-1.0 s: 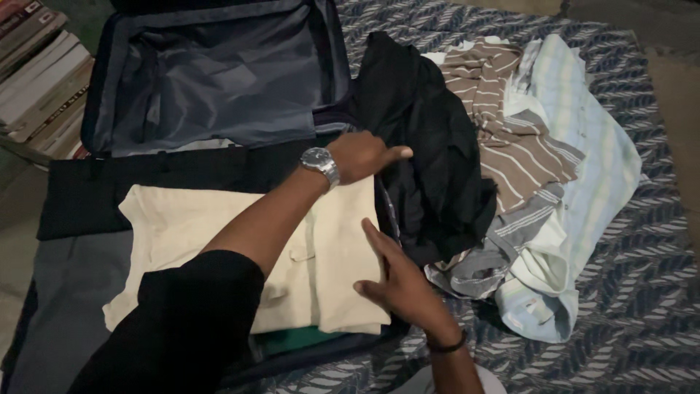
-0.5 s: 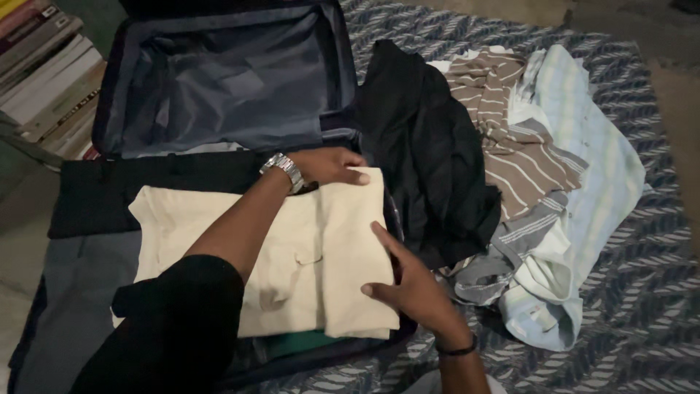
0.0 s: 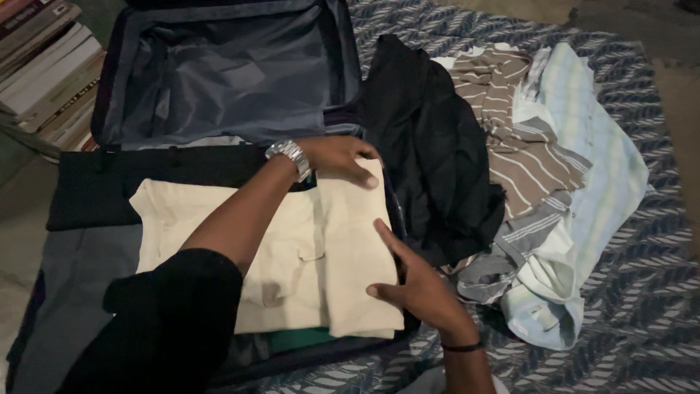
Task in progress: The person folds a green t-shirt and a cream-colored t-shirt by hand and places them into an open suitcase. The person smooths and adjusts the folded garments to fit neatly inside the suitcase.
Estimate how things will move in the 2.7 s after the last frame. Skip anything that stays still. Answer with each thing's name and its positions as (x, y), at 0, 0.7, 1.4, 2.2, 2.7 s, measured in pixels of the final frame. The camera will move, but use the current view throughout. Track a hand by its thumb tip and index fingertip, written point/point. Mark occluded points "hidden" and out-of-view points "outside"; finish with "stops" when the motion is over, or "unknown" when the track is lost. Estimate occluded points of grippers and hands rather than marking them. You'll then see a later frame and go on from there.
cream t-shirt: (268, 255) (269, 256) (271, 252) (258, 266) (238, 273)
left hand: (373, 186)/(371, 168) (369, 199)/(376, 185) (369, 203)/(382, 189) (342, 227)/(342, 240) (309, 250)/(324, 238)
right hand: (368, 293)/(376, 223) (356, 276)/(368, 214) (370, 299)/(362, 238) (369, 315)/(365, 248) (310, 337)/(299, 283)

